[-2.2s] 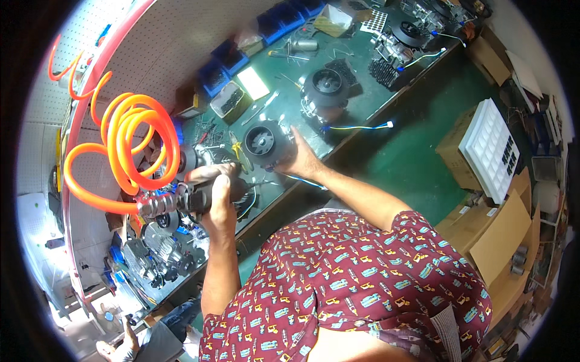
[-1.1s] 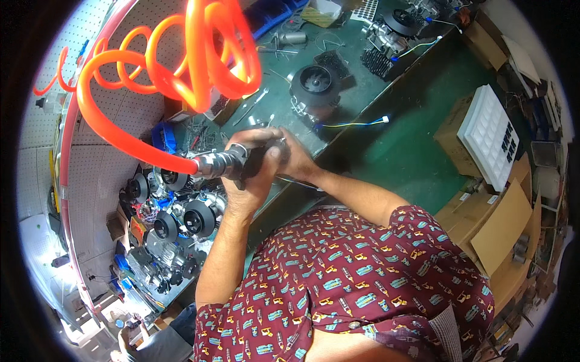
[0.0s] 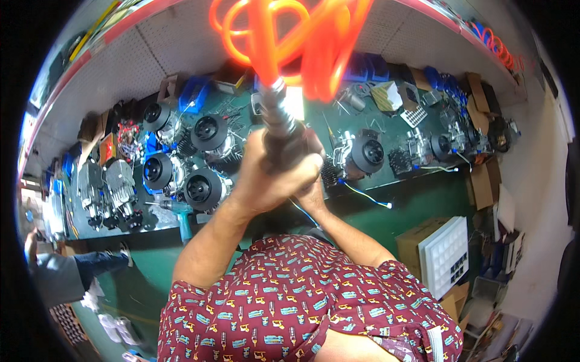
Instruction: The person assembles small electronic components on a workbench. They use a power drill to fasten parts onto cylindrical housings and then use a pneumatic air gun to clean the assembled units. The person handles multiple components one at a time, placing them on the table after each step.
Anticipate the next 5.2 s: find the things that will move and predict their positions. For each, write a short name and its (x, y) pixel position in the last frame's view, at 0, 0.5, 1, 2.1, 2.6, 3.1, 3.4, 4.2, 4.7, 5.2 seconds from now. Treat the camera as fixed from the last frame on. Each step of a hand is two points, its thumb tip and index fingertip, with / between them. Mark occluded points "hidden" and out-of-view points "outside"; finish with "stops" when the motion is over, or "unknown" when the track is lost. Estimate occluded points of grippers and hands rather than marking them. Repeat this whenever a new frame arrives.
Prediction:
pneumatic screwdriver with orange coiled hose: (285, 140) (242, 120) (244, 119) (306, 106) (304, 124) (301, 162) (296, 165) (310, 164) (331, 162) (309, 147)
motor assembly with black round fan: hidden (288, 168) (286, 168) (319, 165) (351, 169) stops
motor assembly with black round fan: (362, 154) (362, 154) (362, 154) (362, 154) (362, 154) (338, 154) (335, 154) (323, 160) (336, 159) (328, 162)
left hand: (318, 161)/(314, 148) (268, 115)/(263, 110) (267, 118)/(263, 114) (328, 116)/(320, 120) (323, 117)/(317, 105) (317, 150)/(304, 139) (315, 154)/(304, 142) (336, 159)/(329, 159) (353, 159)/(350, 158) (327, 140)/(322, 133)
right hand: (286, 183)/(299, 160) (296, 187)/(298, 173) (297, 188)/(300, 172) (291, 190)/(313, 162) (340, 193)/(342, 191) (324, 176)/(348, 146) (317, 174)/(337, 146) (314, 177)/(335, 148) (324, 174)/(340, 149) (318, 178)/(336, 151)

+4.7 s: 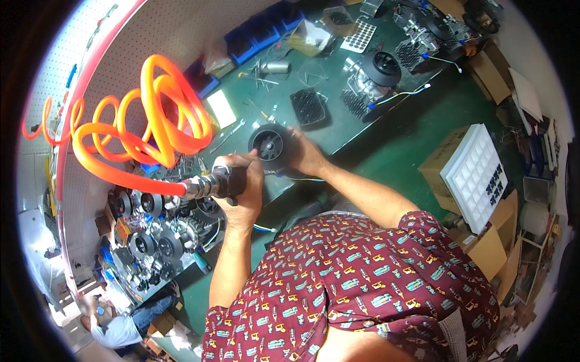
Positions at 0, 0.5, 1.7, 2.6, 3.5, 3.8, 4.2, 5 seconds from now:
pneumatic screwdriver with orange coiled hose: (227, 182) (181, 199) (181, 170) (165, 181) (172, 178) (172, 181) (170, 183) (201, 183)
motor assembly with black round fan: (273, 147) (263, 156) (247, 177) (239, 182) (240, 187) (239, 188) (235, 188) (252, 150)
left hand: (256, 159)/(245, 165) (198, 175)/(189, 174) (204, 147)/(194, 138) (179, 162)/(165, 156) (195, 152)/(185, 153) (192, 157)/(181, 160) (193, 155)/(183, 159) (233, 157)/(219, 151)
right hand: (280, 160)/(283, 127) (273, 169)/(280, 132) (258, 189)/(269, 146) (254, 193)/(262, 151) (258, 197)/(264, 154) (257, 200)/(262, 156) (253, 201)/(259, 156) (264, 169)/(274, 134)

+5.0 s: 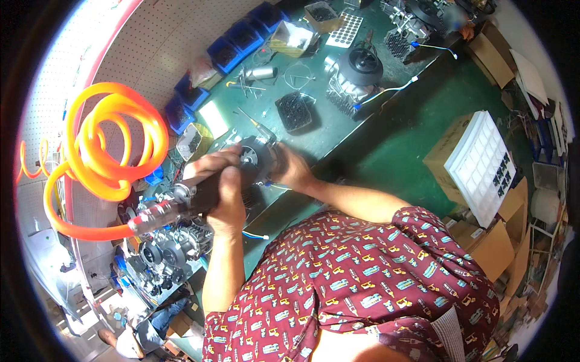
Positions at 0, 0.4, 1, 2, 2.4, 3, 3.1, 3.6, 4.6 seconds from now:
pneumatic screwdriver with orange coiled hose: (204, 193) (221, 193) (225, 202) (246, 167) (278, 153) (181, 174) (189, 171) (194, 169) (224, 128)
motor assembly with black round fan: (256, 159) (259, 160) (259, 161) (277, 164) (232, 182) (245, 176) (245, 176) (246, 175) (250, 167)
left hand: (231, 169)/(219, 163) (249, 168)/(239, 166) (255, 178)/(239, 172) (273, 155)/(263, 151) (293, 151)/(287, 150) (198, 157)/(189, 157) (204, 153)/(197, 155) (210, 153)/(201, 154) (240, 124)/(233, 127)
right hand: (269, 177)/(278, 143) (268, 177)/(279, 142) (269, 175)/(279, 146) (271, 182)/(279, 148) (280, 172)/(277, 146) (291, 168)/(288, 147) (292, 166)/(290, 147) (292, 165)/(291, 149) (291, 170)/(290, 141)

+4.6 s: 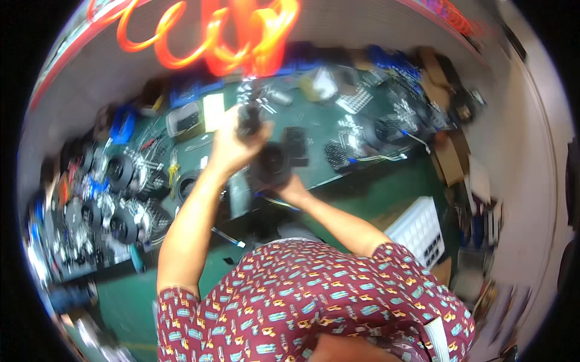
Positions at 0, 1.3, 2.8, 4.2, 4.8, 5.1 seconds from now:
pneumatic screwdriver with orange coiled hose: (248, 118) (309, 153) (346, 134) (320, 104) (315, 107) (323, 109)
motor assembly with black round fan: (270, 167) hidden (286, 161) stops
motor assembly with black round fan: (379, 133) (356, 139) (353, 139) (358, 142) (349, 147) (345, 151)
left hand: (267, 123)/(258, 121) (324, 142)/(316, 135) (362, 143)/(359, 137) (330, 100)/(321, 92) (329, 106)/(320, 95) (335, 110)/(329, 104)
right hand: (263, 190)/(271, 163) (321, 159)/(335, 135) (319, 160)/(326, 140) (308, 179)/(319, 152) (299, 187)/(313, 155) (295, 191)/(311, 156)

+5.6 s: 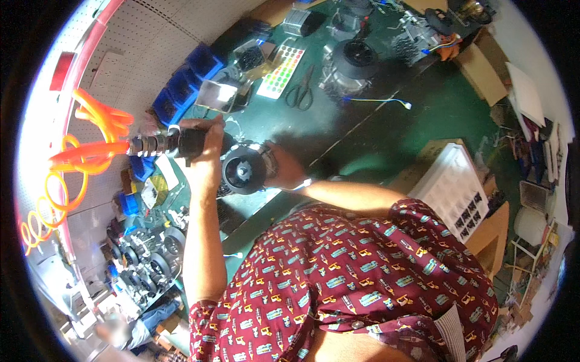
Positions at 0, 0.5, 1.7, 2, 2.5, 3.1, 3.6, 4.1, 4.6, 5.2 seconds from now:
pneumatic screwdriver with orange coiled hose: (186, 142) (178, 141) (219, 122) (221, 124) (193, 141) (196, 191) (213, 193) (219, 199) (222, 168) (211, 179)
motor assembly with black round fan: (246, 168) (242, 171) (247, 171) (230, 180) (256, 156) (251, 155) (249, 157) (250, 157) (256, 159) (244, 160)
left hand: (219, 125)/(211, 125) (201, 125)/(196, 116) (239, 126)/(231, 124) (239, 126)/(233, 126) (218, 129)/(212, 131) (219, 174)/(206, 161) (237, 175)/(225, 169) (247, 176)/(234, 173) (251, 155)/(242, 150) (234, 164)/(222, 162)
right hand: (263, 184)/(268, 143) (277, 163)/(275, 136) (291, 159)/(289, 134) (283, 164)/(280, 138) (277, 165)/(277, 131) (261, 170)/(265, 135) (258, 174)/(263, 136) (257, 177)/(262, 137) (255, 180)/(259, 139) (249, 180)/(252, 141)

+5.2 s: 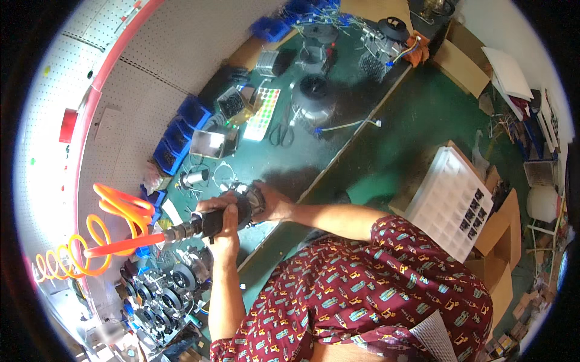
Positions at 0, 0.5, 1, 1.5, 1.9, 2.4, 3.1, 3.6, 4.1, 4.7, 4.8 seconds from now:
pneumatic screwdriver with orange coiled hose: (213, 222) (196, 245) (189, 199) (205, 200) (208, 213) (207, 215) (220, 190) (205, 197) (146, 213) (170, 174) (171, 174)
motor assembly with black round fan: (243, 203) (225, 220) (205, 249) stops
motor assembly with black round fan: (314, 96) (314, 96) (314, 96) (275, 128) (272, 141) (272, 139) (273, 142) (264, 146) (260, 159) (257, 166) (258, 167)
left hand: (233, 207)/(221, 206) (208, 227)/(200, 224) (203, 179)/(189, 173) (217, 182)/(206, 177) (218, 195)/(207, 192) (217, 195)/(208, 190) (248, 170)/(239, 167) (225, 177)/(216, 172) (148, 191)/(142, 184) (179, 154)/(171, 148) (179, 154)/(170, 148)
right hand: (253, 221)/(252, 184) (244, 231)/(244, 189) (304, 159)/(308, 155) (301, 146)/(303, 98) (289, 147)/(289, 110) (287, 147)/(289, 109) (291, 151)/(289, 113) (281, 155)/(282, 118) (275, 173)/(281, 131) (271, 181)/(280, 137) (271, 181)/(279, 137)

